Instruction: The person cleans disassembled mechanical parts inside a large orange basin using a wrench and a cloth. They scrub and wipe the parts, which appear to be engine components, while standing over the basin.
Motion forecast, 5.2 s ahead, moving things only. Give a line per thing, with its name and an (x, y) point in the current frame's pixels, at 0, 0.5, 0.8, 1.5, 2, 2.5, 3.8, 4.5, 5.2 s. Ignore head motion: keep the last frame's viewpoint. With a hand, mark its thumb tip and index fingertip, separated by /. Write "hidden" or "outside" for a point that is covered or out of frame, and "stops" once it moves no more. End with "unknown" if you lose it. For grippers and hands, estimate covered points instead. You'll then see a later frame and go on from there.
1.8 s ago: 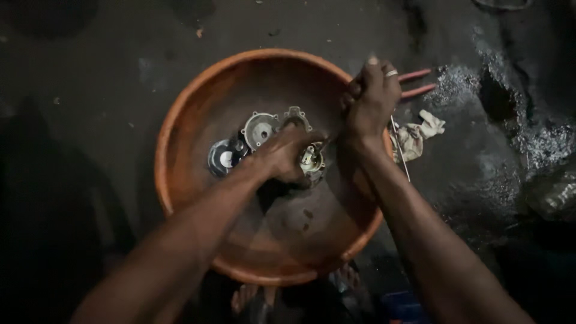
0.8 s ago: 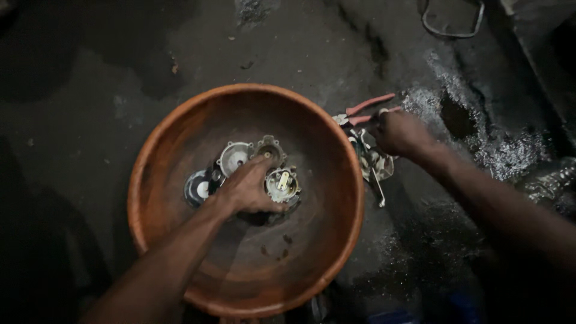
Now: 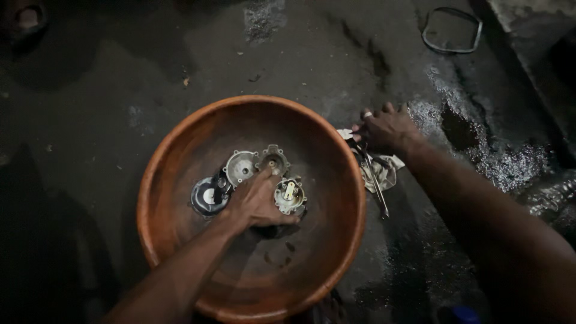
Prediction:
red-handled pliers: (360, 131) (372, 149) (342, 155) (336, 161) (332, 179) (328, 189) (329, 159) (331, 167) (382, 118)
metal carburetor body with white float: (288, 195) (288, 176) (294, 165) (292, 171) (302, 182) (303, 189) stops
left hand: (293, 224)/(274, 176) (299, 200)/(271, 178) (307, 192)/(287, 157) (308, 193)/(282, 169) (315, 200)/(285, 170) (320, 200)/(290, 183) (320, 207)/(292, 188) (319, 207)/(288, 177) (314, 213)/(285, 170)
right hand: (362, 147)/(367, 120) (371, 151)/(371, 137) (341, 173)/(351, 137) (340, 178)/(357, 161) (343, 198)/(349, 172) (330, 209)/(341, 187) (333, 190)/(349, 157) (336, 184)/(345, 169) (385, 154)/(402, 121)

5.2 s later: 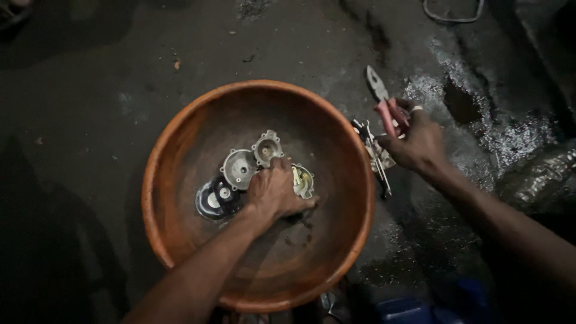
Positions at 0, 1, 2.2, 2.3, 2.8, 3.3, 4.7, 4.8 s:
green-handled screwdriver: (367, 144) (368, 131) (331, 127) (331, 127) (331, 127) (326, 124) (322, 117) (319, 116)
red-handled pliers: (385, 103) (374, 132) stops
left hand: (313, 203)/(282, 160) (306, 212)/(288, 161) (302, 213)/(279, 171) (302, 213)/(280, 171) (301, 215)/(278, 169) (301, 213)/(280, 170) (299, 215)/(279, 178) (301, 215)/(275, 188)
right hand: (385, 139)/(402, 104) (379, 128)/(378, 133) (343, 79)/(329, 102) (344, 80)/(329, 102) (344, 80)/(329, 105) (343, 78)/(335, 100) (336, 80)/(324, 117) (328, 84)/(320, 112)

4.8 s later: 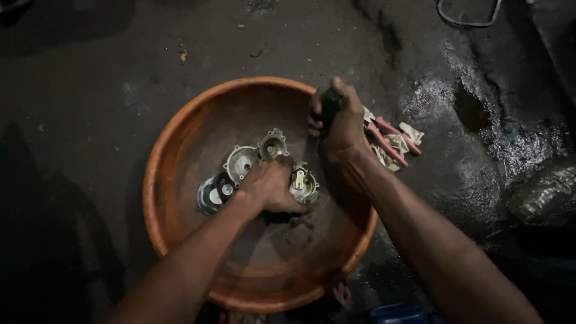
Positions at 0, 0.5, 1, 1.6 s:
left hand: (304, 212)/(278, 184) (307, 205)/(281, 169) (310, 209)/(282, 170) (309, 209)/(285, 170)
right hand: (338, 81)/(328, 109) (347, 86)/(335, 98) (350, 88)/(339, 103) (341, 81)/(333, 99)

